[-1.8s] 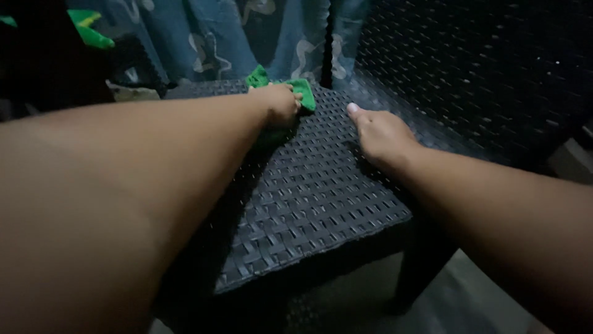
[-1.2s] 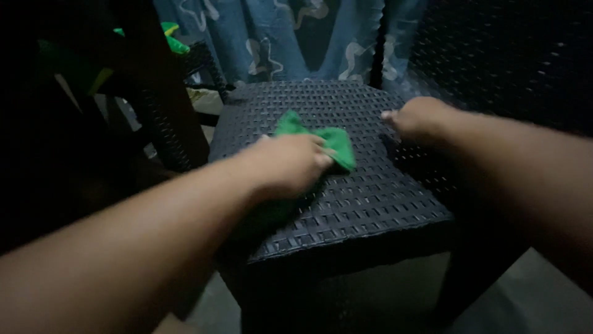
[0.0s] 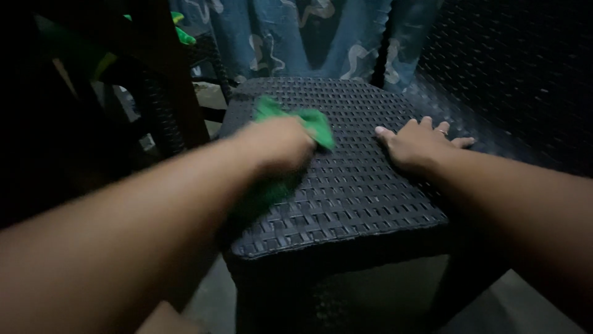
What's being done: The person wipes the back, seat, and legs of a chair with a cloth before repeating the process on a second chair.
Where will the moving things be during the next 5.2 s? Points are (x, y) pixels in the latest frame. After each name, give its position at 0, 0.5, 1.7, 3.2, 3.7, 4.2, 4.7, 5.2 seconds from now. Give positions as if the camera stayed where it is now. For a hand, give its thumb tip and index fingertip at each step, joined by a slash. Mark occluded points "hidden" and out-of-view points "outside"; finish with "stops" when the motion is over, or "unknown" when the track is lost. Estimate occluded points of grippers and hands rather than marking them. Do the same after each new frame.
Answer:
green cleaning cloth: (298, 128) (306, 90) (420, 117) (428, 131) (329, 183) (410, 137) (360, 155) (358, 129)
left hand: (305, 141)/(296, 154) (340, 128)/(337, 118) (309, 105)/(307, 103) (303, 94)/(308, 96) (309, 93)/(315, 97) (300, 90)/(308, 91) (338, 100)/(334, 99) (402, 171)/(362, 137)
right hand: (379, 129)/(415, 126) (406, 101)/(432, 100) (427, 129)/(423, 123) (442, 141)/(429, 131) (333, 167)/(320, 152) (416, 148)/(416, 147) (403, 103)/(404, 113) (407, 115)/(409, 119)

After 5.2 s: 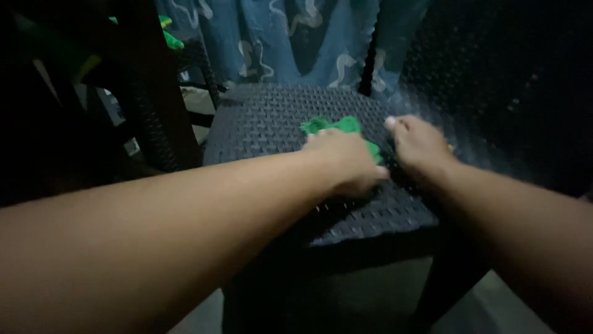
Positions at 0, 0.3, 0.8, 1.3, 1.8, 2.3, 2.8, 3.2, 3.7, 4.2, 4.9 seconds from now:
green cleaning cloth: (343, 132) (304, 96) (349, 148) (291, 104) (284, 118) (368, 137) (266, 96) (387, 128) (283, 103) (408, 170) (332, 151)
left hand: (385, 172)/(348, 140) (315, 108)/(297, 82) (359, 183)/(343, 182) (306, 133)/(304, 134) (280, 125)/(279, 121) (388, 181)/(387, 175) (271, 106)/(260, 103) (412, 167)/(405, 167) (285, 120)/(267, 95) (447, 134)/(449, 137) (296, 130)/(304, 108)
right hand: (389, 119)/(392, 123) (390, 117)/(392, 121) (386, 117)/(386, 125) (388, 115)/(390, 127) (392, 117)/(394, 130) (397, 109)/(393, 127) (401, 107)/(398, 125) (428, 95)/(419, 98) (395, 115)/(395, 128) (450, 98)/(447, 86) (328, 133)/(333, 135)

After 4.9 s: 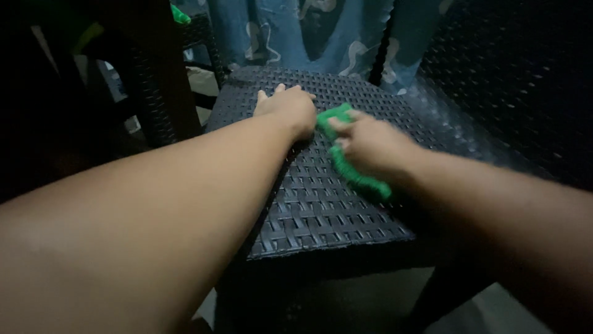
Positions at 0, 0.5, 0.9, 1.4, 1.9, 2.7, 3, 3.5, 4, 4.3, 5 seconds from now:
green cleaning cloth: (341, 148) (405, 117) (327, 159) (415, 123) (337, 163) (343, 157) (418, 172) outside outside outside outside
black woven plastic chair: (389, 116) (389, 116) (389, 116) (389, 116) (389, 116) (389, 116) (389, 116) (389, 116) (389, 116) (501, 70) (522, 36)
left hand: (303, 122)/(313, 100) (300, 127)/(309, 101) (309, 123)/(314, 97) (303, 119)/(308, 103) (307, 126)/(315, 101) (318, 116)/(319, 96) (329, 132)/(324, 110) outside outside outside outside
right hand: (338, 129)/(343, 131) (407, 122)/(415, 123) (306, 165)/(308, 137) (408, 129)/(412, 133) (334, 184)/(331, 165) (345, 164)/(332, 148) (418, 153)/(412, 146) outside outside outside outside

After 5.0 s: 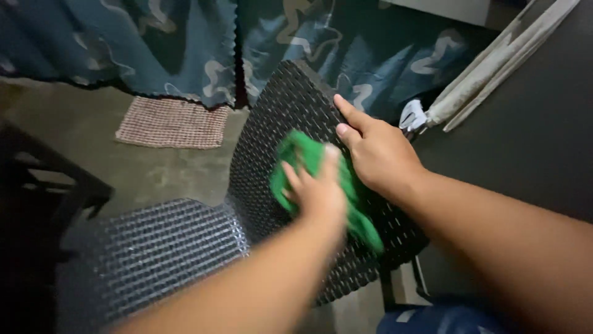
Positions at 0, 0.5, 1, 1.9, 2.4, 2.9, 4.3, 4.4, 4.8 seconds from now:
green cleaning cloth: (315, 176) (355, 185) (304, 164) (315, 204) (374, 197) (407, 133) (348, 302) (350, 318) (342, 172)
black woven plastic chair: (248, 218) (285, 208) (345, 205) (377, 190) (324, 225) (285, 187) (214, 296) (214, 324) (204, 329)
left hand: (333, 151)/(297, 152) (389, 189)/(350, 164) (294, 132)/(300, 147) (305, 177)/(324, 188) (370, 176)/(347, 181) (381, 74)/(400, 86) (331, 299)/(328, 258) (325, 318)/(322, 282) (328, 330)/(284, 232)
right hand: (341, 128)/(338, 94) (373, 117)/(371, 88) (390, 124)/(388, 97) (417, 128)/(417, 101) (410, 131)/(404, 115) (438, 80)/(400, 76) (324, 267)/(318, 250) (328, 291)/(315, 276) (328, 144)/(316, 140)

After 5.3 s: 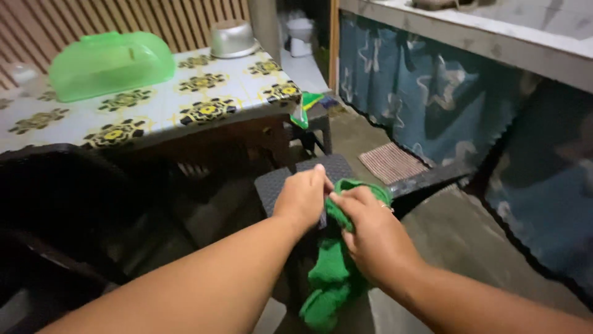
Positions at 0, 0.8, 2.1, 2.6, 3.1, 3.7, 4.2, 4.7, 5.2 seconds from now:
green cleaning cloth: (337, 250) (370, 226) (379, 114) (271, 85) (257, 97) (261, 115) (279, 157) (262, 130) (242, 99)
black woven plastic chair: (313, 232) (325, 229) (323, 184) (271, 155) (254, 144) (252, 149) (258, 143) (252, 156) (256, 160)
left hand: (320, 168)/(328, 190) (315, 177)/(318, 195) (316, 114)/(327, 107) (255, 66)/(260, 70) (237, 52)/(242, 65) (236, 52)/(238, 66) (237, 53)/(240, 66) (241, 52)/(242, 66) (244, 52)/(244, 66)
right hand: (346, 231)/(331, 199) (371, 212)/(363, 208) (388, 88)/(394, 58) (273, 70)/(283, 40) (259, 84)/(253, 69) (266, 97)/(256, 86) (280, 139)/(282, 129) (263, 131)/(267, 118) (247, 92)/(246, 72)

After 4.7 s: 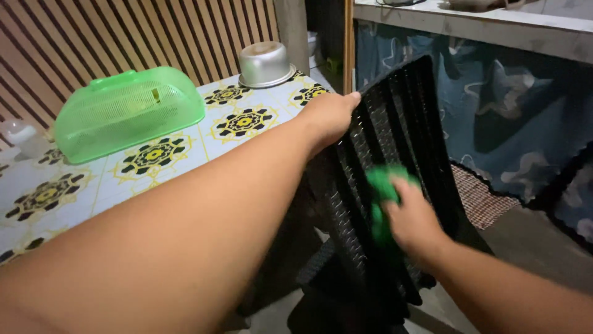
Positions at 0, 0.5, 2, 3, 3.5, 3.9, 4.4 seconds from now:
green cleaning cloth: (384, 197) (369, 163) (371, 251) (398, 200) (403, 231) (387, 146) (386, 156)
black woven plastic chair: (366, 232) (374, 238) (361, 220) (365, 225) (368, 216) (381, 217) (389, 228)
left hand: (356, 94)/(342, 109) (362, 94)/(346, 110) (350, 97)/(356, 117) (354, 96)/(347, 112) (336, 102)/(333, 121) (370, 79)/(349, 99) (364, 85)/(352, 105)
right hand: (387, 200)/(385, 179) (376, 152)/(374, 124) (369, 237)/(365, 224) (401, 169)/(397, 154) (399, 214)/(385, 204) (388, 147)/(378, 119) (380, 124)/(371, 108)

